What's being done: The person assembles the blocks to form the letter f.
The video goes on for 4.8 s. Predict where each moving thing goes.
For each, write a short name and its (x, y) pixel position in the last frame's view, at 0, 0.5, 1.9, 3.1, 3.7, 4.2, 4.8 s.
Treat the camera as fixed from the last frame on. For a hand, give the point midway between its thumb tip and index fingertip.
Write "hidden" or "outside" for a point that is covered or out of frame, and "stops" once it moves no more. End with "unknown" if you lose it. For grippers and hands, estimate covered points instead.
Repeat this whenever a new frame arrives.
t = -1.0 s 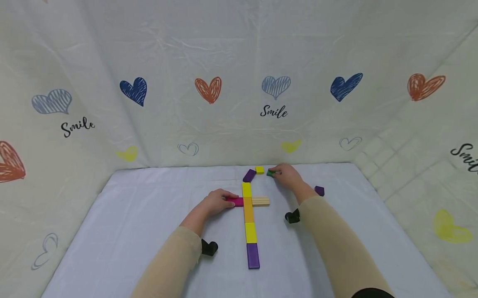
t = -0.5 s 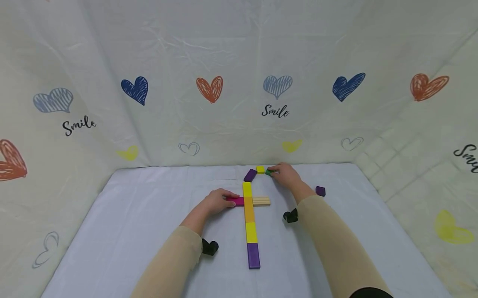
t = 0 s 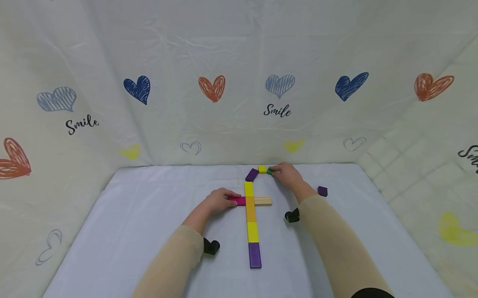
small purple block: (323, 191) (323, 191) (321, 191) (321, 192) (319, 192) (309, 184) (287, 176)
right hand: (278, 172) (279, 170) (328, 187) (328, 192) (327, 192) (317, 185) (294, 178)

